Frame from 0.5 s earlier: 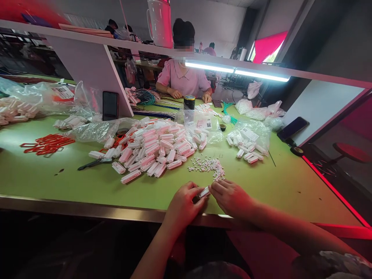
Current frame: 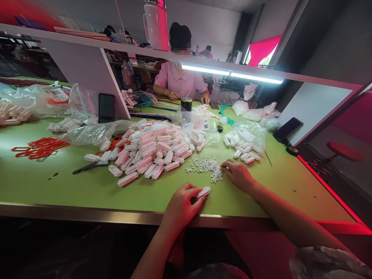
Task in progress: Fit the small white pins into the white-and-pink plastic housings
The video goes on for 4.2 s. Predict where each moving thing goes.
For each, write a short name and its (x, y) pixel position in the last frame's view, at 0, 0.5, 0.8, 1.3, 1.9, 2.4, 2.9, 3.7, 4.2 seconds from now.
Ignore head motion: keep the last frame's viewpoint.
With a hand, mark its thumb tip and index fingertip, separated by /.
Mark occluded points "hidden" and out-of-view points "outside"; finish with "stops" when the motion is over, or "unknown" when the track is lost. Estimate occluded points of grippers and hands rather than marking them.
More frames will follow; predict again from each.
right hand: (223, 166)/(222, 169) (215, 176)/(213, 174) (209, 184)/(209, 188) (210, 185)/(207, 188) (210, 186)/(207, 190) (210, 195)/(206, 193) (224, 170)/(223, 173) (213, 184)/(213, 182) (208, 184)/(208, 189)

